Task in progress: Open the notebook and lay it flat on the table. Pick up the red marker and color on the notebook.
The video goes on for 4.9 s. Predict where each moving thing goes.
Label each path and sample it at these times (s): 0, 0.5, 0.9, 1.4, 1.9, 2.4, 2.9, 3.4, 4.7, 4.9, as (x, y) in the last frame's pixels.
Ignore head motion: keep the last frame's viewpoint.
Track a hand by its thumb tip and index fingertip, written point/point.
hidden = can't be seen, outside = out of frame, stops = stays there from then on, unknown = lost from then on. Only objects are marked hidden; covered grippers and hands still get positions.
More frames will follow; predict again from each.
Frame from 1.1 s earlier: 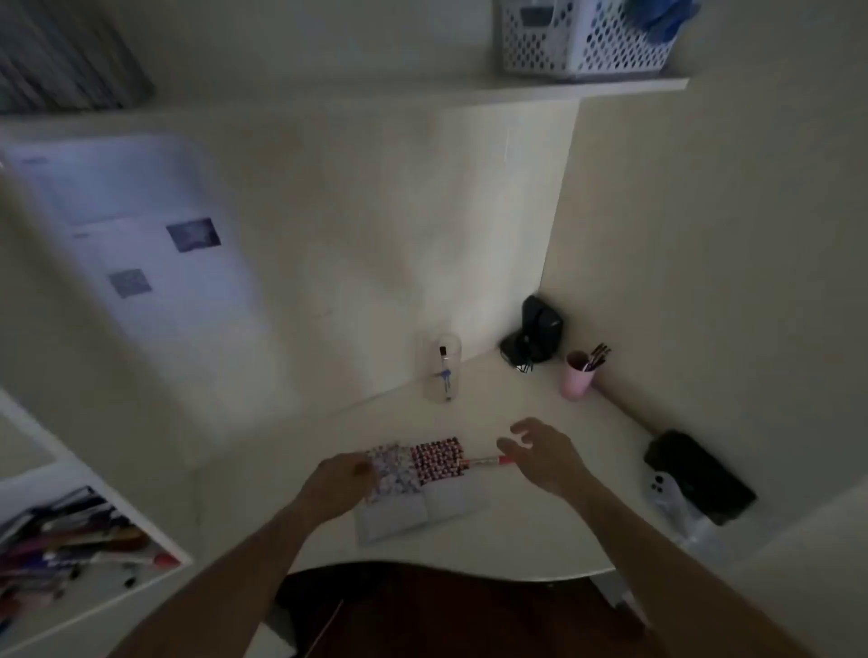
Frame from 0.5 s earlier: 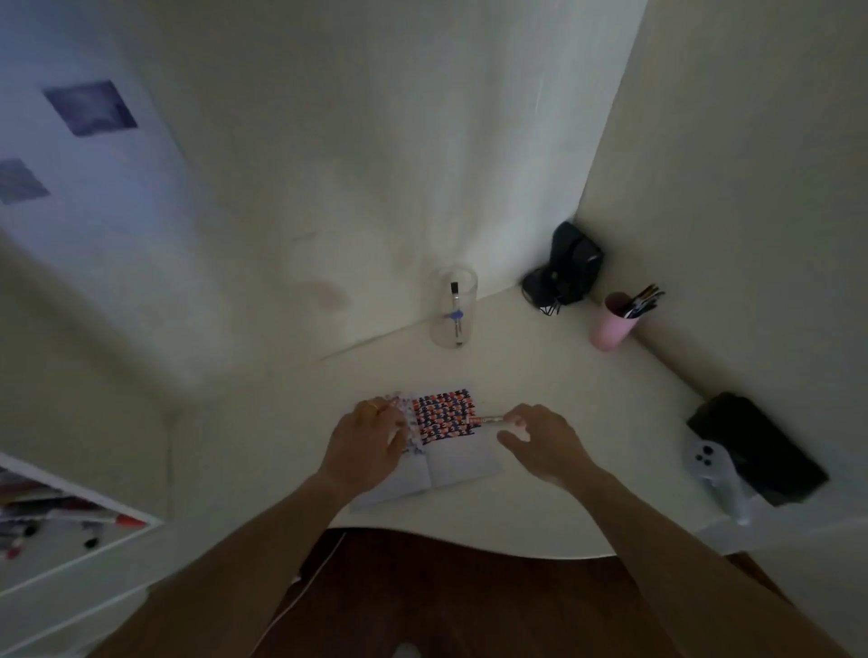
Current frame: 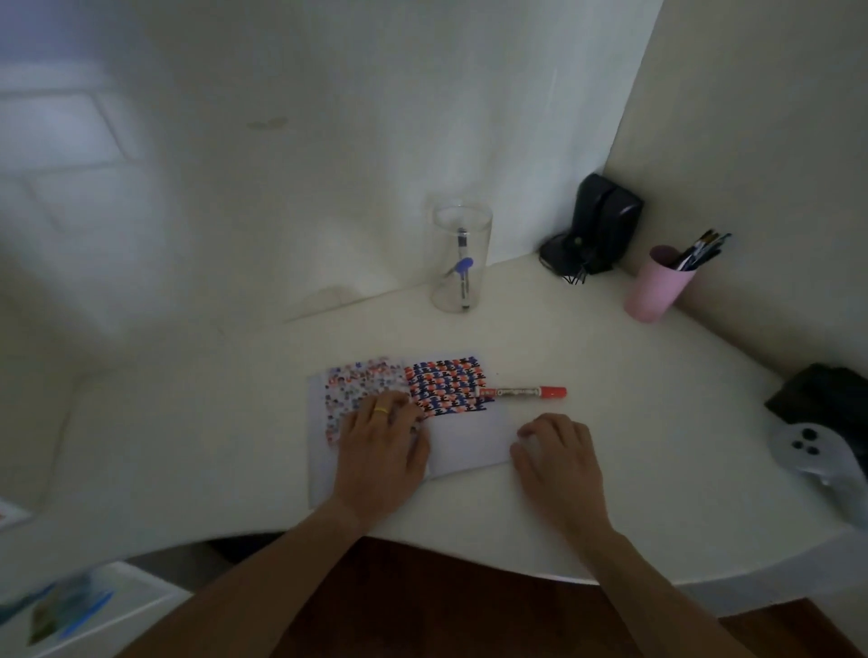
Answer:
red whiteboard marker: (523, 392) (523, 392) (523, 392) (508, 395) (491, 358) (501, 353) (562, 346) (535, 362) (538, 388) (541, 388)
red marker cap: (553, 392) (553, 392) (553, 392) (516, 388) (480, 385) (469, 366) (448, 342) (452, 374) stops
left hand: (423, 432)/(413, 418) (435, 460)/(416, 438) (435, 455)/(422, 439) (440, 451)/(435, 431) (461, 368)/(446, 371) (474, 377)/(469, 362) (436, 349)/(446, 356) (454, 383)/(462, 369) (456, 392)/(462, 375) (456, 391)/(462, 374)
right hand: (520, 450)/(526, 442) (523, 455)/(527, 450) (522, 450)/(525, 444) (531, 404)/(512, 388) (482, 367)/(481, 357) (485, 354)/(486, 356) (543, 334)/(534, 341) (507, 370)/(504, 372) (503, 398)/(504, 398) (509, 397)/(507, 398)

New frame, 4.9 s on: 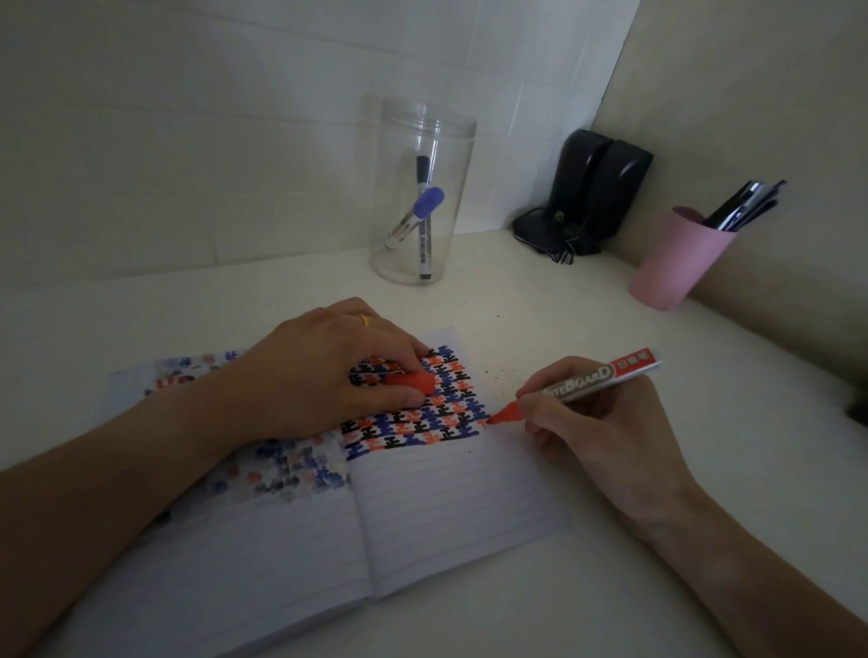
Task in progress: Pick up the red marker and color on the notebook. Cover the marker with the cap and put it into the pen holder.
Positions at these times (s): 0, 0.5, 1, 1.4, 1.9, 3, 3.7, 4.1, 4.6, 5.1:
red whiteboard marker: (575, 388) (569, 391) (577, 388) (592, 364) (541, 311) (478, 331) (457, 340) (469, 371) (487, 8) (438, 192)
red marker cap: (411, 384) (411, 383) (410, 384) (409, 384) (411, 375) (405, 345) (402, 323) (466, 307) outside (450, 154)
left hand: (427, 395)/(434, 368) (427, 396)/(434, 369) (426, 395)/(435, 368) (426, 393)/(432, 370) (429, 382)/(430, 366) (421, 353)/(411, 340) (429, 336)/(406, 331) (399, 347)/(385, 352) (388, 333)/(352, 361) (391, 337)/(363, 362)
right hand: (523, 405)/(522, 406) (509, 407)/(513, 407) (524, 406)/(524, 409) (538, 372)/(539, 378) (503, 305)/(497, 304) (485, 326)/(467, 323) (479, 345)/(472, 335) (471, 362)/(465, 283) (507, 4)/outside (472, 98)/(466, 106)

